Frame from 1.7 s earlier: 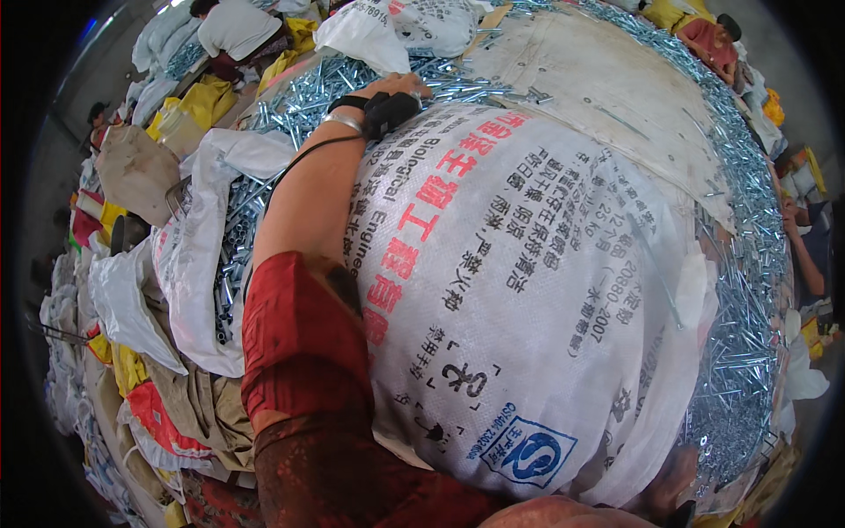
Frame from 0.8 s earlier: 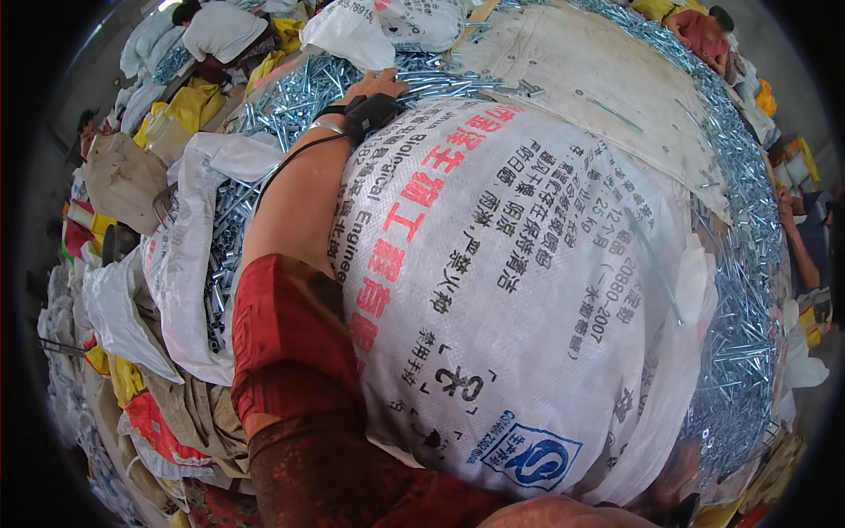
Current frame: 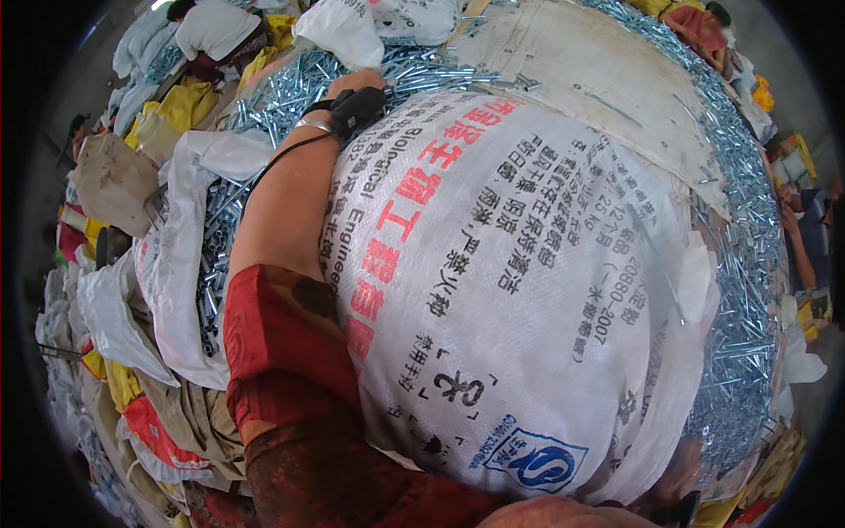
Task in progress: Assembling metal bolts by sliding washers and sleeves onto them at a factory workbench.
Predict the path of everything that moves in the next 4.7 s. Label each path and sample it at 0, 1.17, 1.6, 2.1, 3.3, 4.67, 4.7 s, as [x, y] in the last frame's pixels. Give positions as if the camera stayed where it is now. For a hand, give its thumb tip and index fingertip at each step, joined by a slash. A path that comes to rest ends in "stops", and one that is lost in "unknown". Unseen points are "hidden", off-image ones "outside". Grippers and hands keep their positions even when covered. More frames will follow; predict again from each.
handful of long steel bolts: [376, 84] outside outside [749, 293] hidden hidden hidden
left hand: [378, 91]/[372, 88] [368, 39]/[376, 12] outside [739, 313]/[741, 295] [719, 395]/[750, 374] [674, 446]/[683, 435] [674, 446]/[684, 435]
right hand: [669, 449]/[677, 443] [668, 447]/[669, 450] [650, 438]/[656, 430] [732, 469]/[738, 470] [742, 470]/[750, 457] [755, 420]/[754, 418] [755, 421]/[754, 420]

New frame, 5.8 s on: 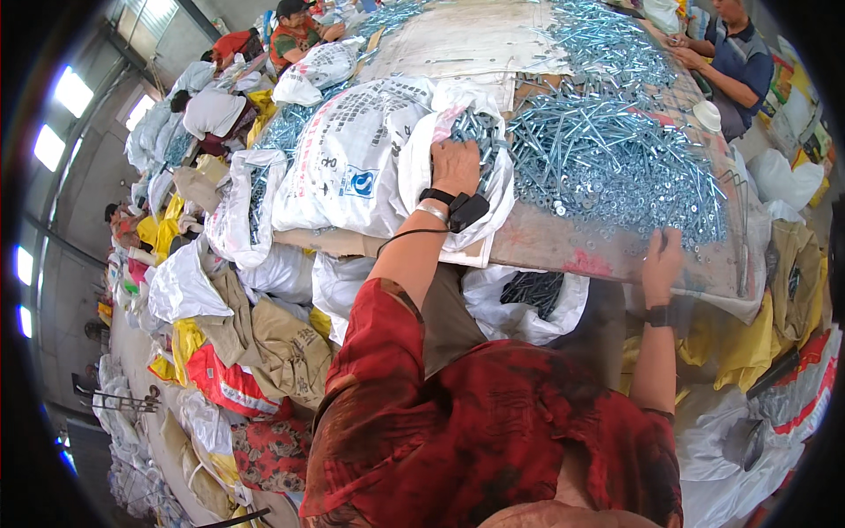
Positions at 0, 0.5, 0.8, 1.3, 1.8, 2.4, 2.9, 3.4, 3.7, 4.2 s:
handful of metal sleeves: hidden hidden hidden hidden [493, 172] [521, 269] [493, 267] [500, 201] [509, 223] [513, 244]
long steel bolt: hidden [603, 143] [463, 99] [469, 91] [679, 198] hidden hidden hidden hidden hidden
long steel bolt: hidden hidden [416, 106] [440, 107] hidden hidden hidden hidden hidden hidden
left hand: [466, 159]/[465, 155] [472, 153]/[471, 147] [477, 165]/[476, 159] [479, 174]/[479, 168] [514, 186]/[517, 169] [536, 260]/[541, 258] [512, 274]/[512, 270] [515, 209]/[516, 207] [533, 234]/[533, 228] [534, 257]/[534, 245]
right hand: [658, 231]/[661, 234] [609, 166]/[614, 169] [452, 108]/[464, 107] [472, 113]/[479, 110] [668, 212]/[673, 209] outside [766, 408]/[773, 402] [578, 471]/[579, 464] [585, 452]/[591, 452] [555, 491]/[558, 493]

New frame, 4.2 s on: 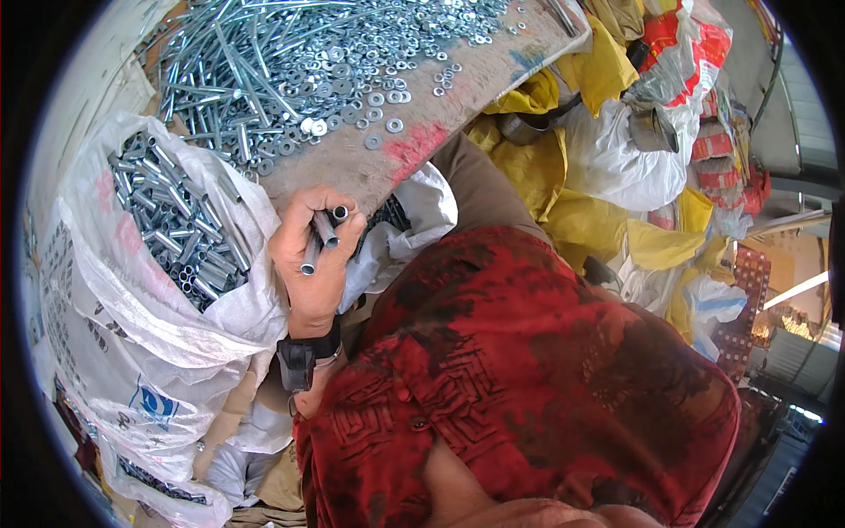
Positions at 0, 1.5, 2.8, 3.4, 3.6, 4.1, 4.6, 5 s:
handful of metal sleeves: [322, 235] [456, 319] [472, 255] [454, 251] [467, 232] [415, 267] [397, 259] [399, 247]
long steel bolt: hidden [515, 234] [460, 169] [480, 198] [453, 205] [486, 232] [447, 223] [423, 216]
left hand: [358, 216]/[343, 208] [464, 299]/[478, 267] [500, 247]/[492, 243] [474, 245]/[466, 232] [479, 233]/[465, 218] [408, 238]/[420, 226] [392, 230]/[393, 231] [398, 214]/[402, 213]
right hand: [559, 294]/[561, 292] [558, 220]/[548, 215] [494, 201]/[481, 208] [504, 219]/[503, 212] [481, 222]/[492, 209] [521, 226]/[510, 219] [493, 218]/[484, 212] [458, 223]/[449, 198]

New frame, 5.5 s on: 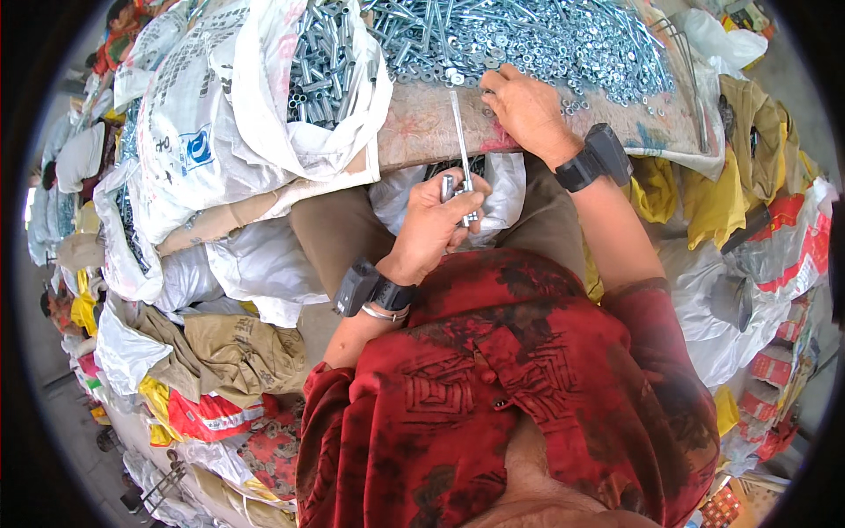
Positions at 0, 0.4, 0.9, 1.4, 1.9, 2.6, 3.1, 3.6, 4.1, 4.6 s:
handful of metal sleeves: [452, 194] [397, 219] [428, 241] [403, 229] [378, 227] [467, 224] [477, 207] [482, 213] [484, 220] [386, 171]
long steel bolt: [461, 143] [397, 171] [458, 206] [419, 183] [376, 160] [481, 149] [496, 151] [519, 170] [542, 195] [378, 106]
small steel washer: hidden [490, 106] [483, 179] [433, 190] [388, 202] [483, 198] [492, 190] [499, 203] [504, 213] [391, 152]
left hand: [478, 193]/[482, 191] [422, 211]/[419, 215] [437, 249]/[428, 239] [417, 233]/[412, 228] [412, 219]/[410, 218] [500, 224]/[493, 216] [504, 213]/[499, 208] [502, 225]/[496, 224] [496, 232]/[491, 215] [434, 175]/[432, 175]
right hand: [489, 96]/[491, 85] [488, 109]/[494, 99] [489, 176]/[488, 178] [477, 176]/[464, 177] [504, 260]/[498, 255] [650, 113]/[649, 103] [626, 96]/[622, 88] [572, 133]/[572, 127] [572, 198]/[565, 185] [538, 221]/[481, 191]

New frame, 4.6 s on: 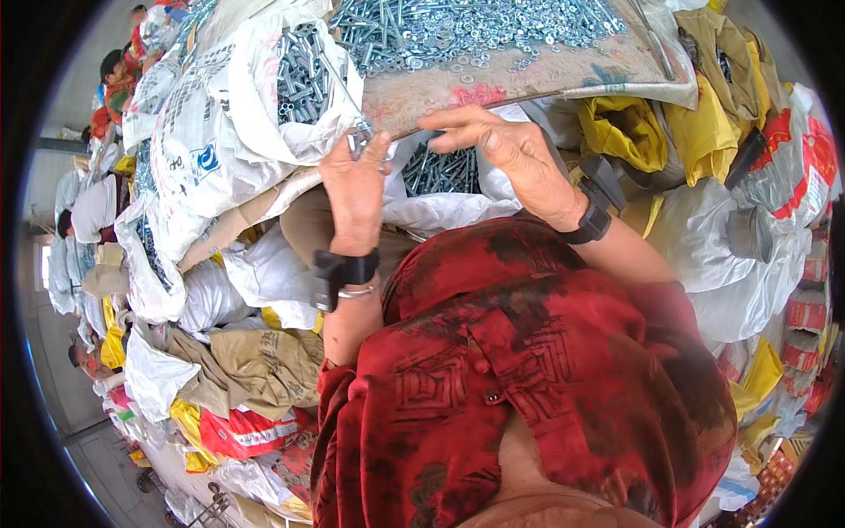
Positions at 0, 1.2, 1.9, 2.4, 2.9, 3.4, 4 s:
handful of metal sleeves: [360, 145] [434, 159] [641, 245] [626, 222] [639, 225] [633, 220] [428, 150]
long steel bolt: [343, 92] [462, 121] hidden hidden hidden hidden hidden
left hand: [402, 141]/[401, 142] [448, 165]/[438, 156] [647, 275]/[634, 274] [636, 252]/[615, 247] [644, 250]/[620, 244] [637, 247]/[618, 244] [436, 124]/[451, 136]
right hand: [478, 135]/[433, 134] [459, 139]/[487, 128] outside/[303, 497] [336, 519]/[321, 479] [341, 478]/[329, 453] [336, 453]/[332, 428] [606, 17]/[613, 22]

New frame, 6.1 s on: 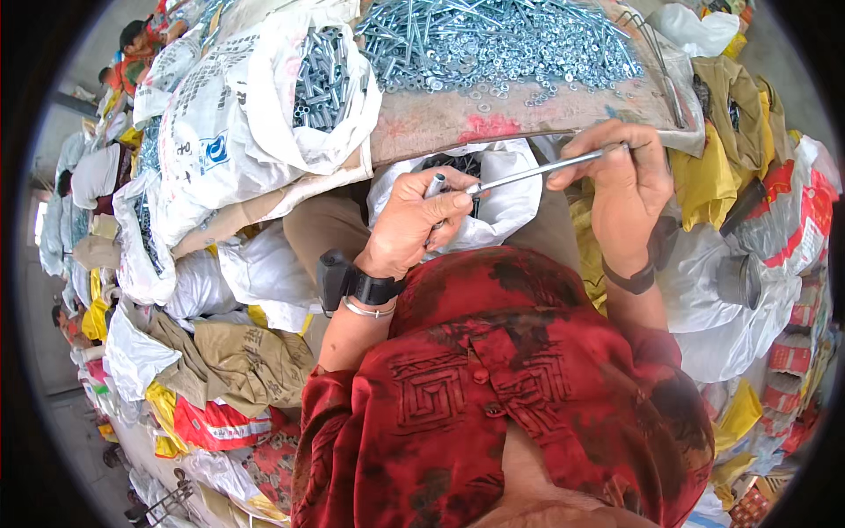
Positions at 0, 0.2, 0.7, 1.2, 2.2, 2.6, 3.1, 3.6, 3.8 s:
handful of metal sleeves: [438, 195] [397, 178] [420, 177] [413, 171] hidden hidden [444, 192] [436, 176] [448, 165]
long steel bolt: [544, 169] [486, 145] [409, 133] [407, 127] [463, 150] [480, 167] [481, 148] [448, 121] [465, 120]
small steel washer: hidden hidden hidden hidden [479, 116] [509, 144] [477, 150] [449, 157] [463, 154]
left hand: [464, 193]/[475, 184] [407, 149]/[426, 143] [435, 148]/[443, 163] [431, 148]/[436, 164] [455, 193]/[443, 183] [458, 198]/[449, 188] [467, 200]/[462, 193] [461, 169]/[459, 179] [471, 163]/[467, 175]
right hand: [621, 146]/[604, 139] [569, 137]/[561, 135] [494, 93]/[502, 96] [498, 103]/[503, 98] [488, 119]/[488, 121] [516, 133]/[506, 137] [461, 177]/[467, 177] [571, 93]/[567, 95] [569, 76]/[574, 72]

